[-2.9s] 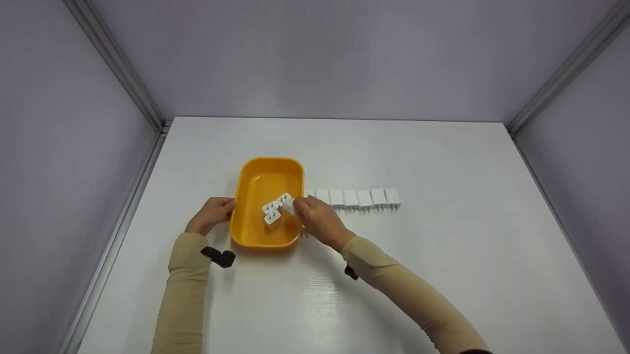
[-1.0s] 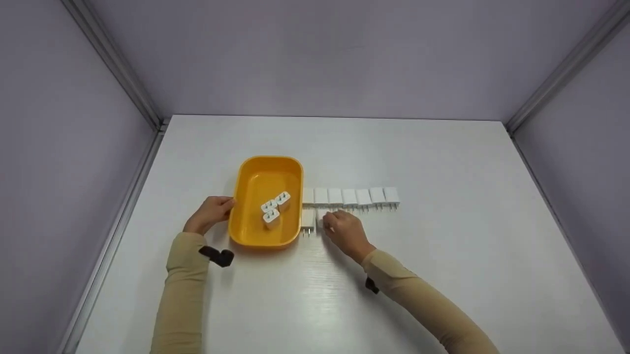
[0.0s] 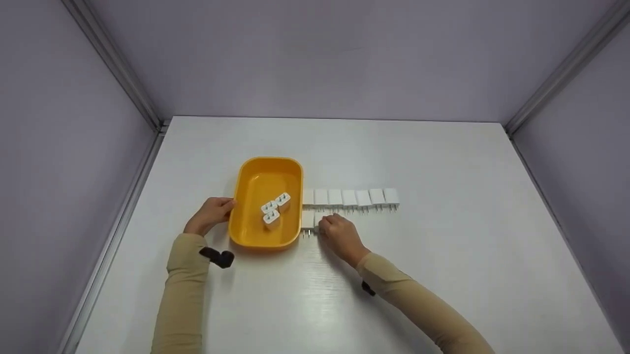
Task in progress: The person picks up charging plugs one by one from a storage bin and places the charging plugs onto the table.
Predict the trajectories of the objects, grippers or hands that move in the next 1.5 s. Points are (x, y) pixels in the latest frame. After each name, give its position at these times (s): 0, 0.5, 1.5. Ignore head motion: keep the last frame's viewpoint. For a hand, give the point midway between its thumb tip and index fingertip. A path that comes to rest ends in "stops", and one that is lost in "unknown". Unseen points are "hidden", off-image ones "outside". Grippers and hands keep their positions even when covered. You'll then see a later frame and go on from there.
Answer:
right hand: (323, 225) (325, 225) (306, 214)

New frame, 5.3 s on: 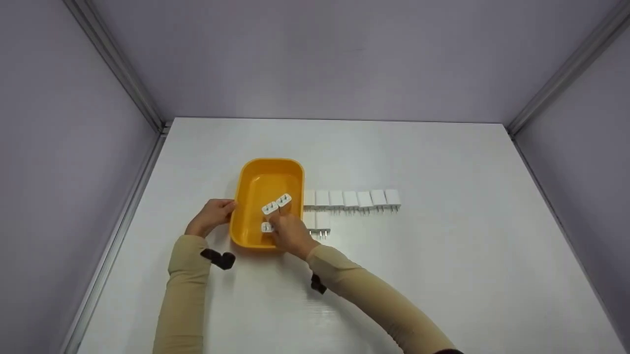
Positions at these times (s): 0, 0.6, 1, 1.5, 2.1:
white charging plug: (268, 227) (272, 227) (274, 227) (281, 227) (291, 224)
right hand: (274, 226) (277, 226) (279, 226) (285, 226) (297, 222)

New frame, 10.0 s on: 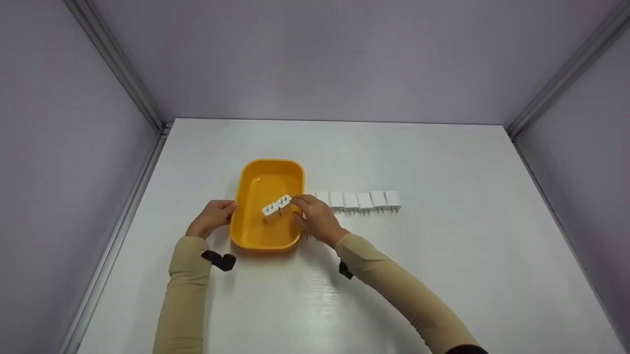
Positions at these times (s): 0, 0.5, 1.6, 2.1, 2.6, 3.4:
right hand: (293, 206) (286, 201) (282, 196) (283, 199) stops

